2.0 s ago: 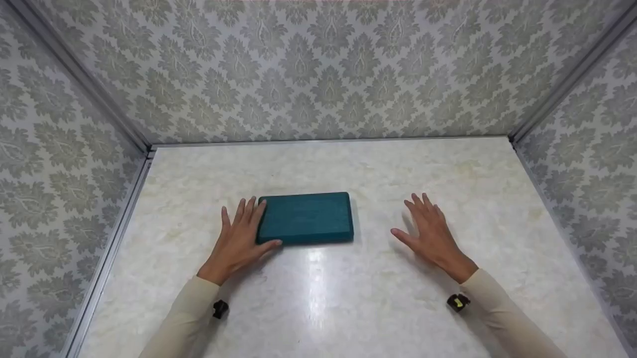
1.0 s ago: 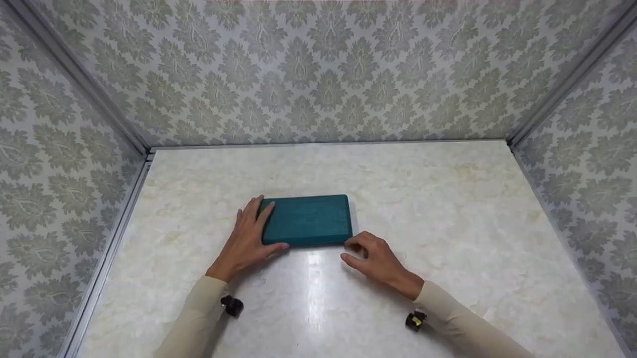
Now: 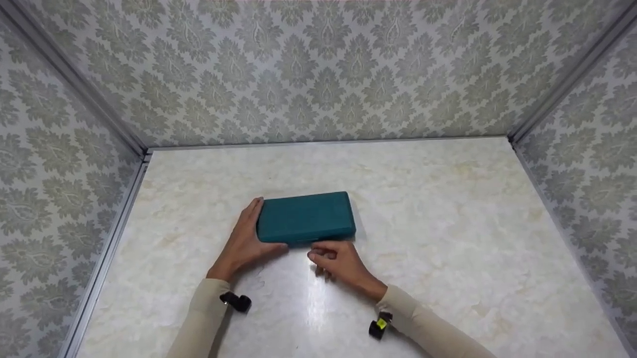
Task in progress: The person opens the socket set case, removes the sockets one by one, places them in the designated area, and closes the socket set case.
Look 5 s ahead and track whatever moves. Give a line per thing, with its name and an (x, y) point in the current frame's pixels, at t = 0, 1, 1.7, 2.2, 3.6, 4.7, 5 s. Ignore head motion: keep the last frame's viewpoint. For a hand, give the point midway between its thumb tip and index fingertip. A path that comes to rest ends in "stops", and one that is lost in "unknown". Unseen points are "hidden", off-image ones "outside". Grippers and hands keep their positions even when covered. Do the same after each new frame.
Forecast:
right hand: (304, 249) (308, 231) (305, 247) (307, 248) (345, 224) (351, 183) (350, 172)

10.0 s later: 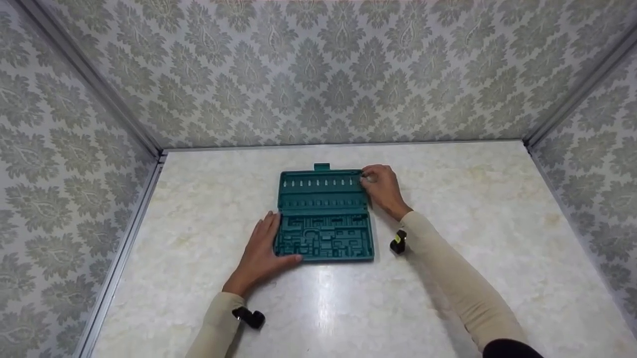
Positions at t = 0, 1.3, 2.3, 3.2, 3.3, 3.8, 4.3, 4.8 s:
small silver bit socket: (364, 176) (392, 190) (393, 202) hidden hidden hidden hidden hidden
right hand: (356, 175) (385, 190) (386, 201) (377, 189) (370, 184) (347, 182) stops

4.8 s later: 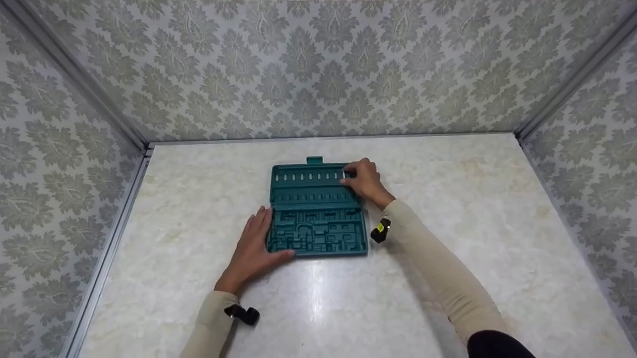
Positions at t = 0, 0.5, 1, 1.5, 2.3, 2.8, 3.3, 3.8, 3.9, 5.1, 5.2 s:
small silver bit socket: (343, 175) (345, 172) (351, 162) (370, 170) (396, 181) (397, 188) (393, 194) (393, 194) hidden hidden hidden
right hand: (337, 173) (339, 172) (344, 161) (363, 168) (388, 181) (389, 188) (386, 191) (388, 189) (387, 187) (336, 178) (335, 178)

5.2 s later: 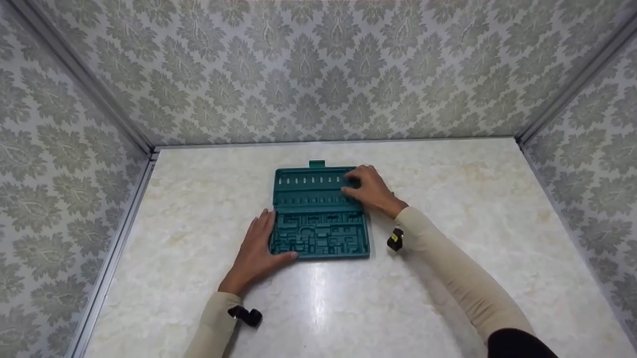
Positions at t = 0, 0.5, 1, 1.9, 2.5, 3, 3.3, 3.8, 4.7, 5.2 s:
small silver bit socket: (337, 179) (337, 179) (337, 179) (337, 179) (337, 179) (337, 179) (338, 178) (339, 176) (356, 170) (372, 172)
right hand: (337, 181) (330, 180) (330, 177) (331, 176) (332, 177) (332, 177) (332, 176) (333, 175) (349, 168) (365, 172)

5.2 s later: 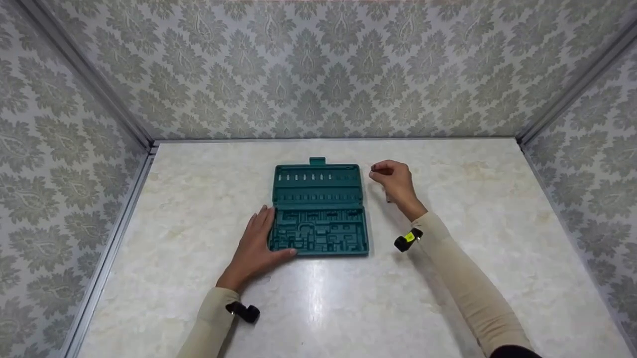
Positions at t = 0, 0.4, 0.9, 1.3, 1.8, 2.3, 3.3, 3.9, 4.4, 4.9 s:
small silver bit socket: (372, 170) (384, 176) (400, 183) (403, 190) (402, 193) (402, 195) hidden hidden (402, 196) (402, 196)
right hand: (365, 170) (377, 177) (392, 183) (396, 189) (396, 192) (394, 192) (394, 185) (367, 180) (340, 175) (325, 175)

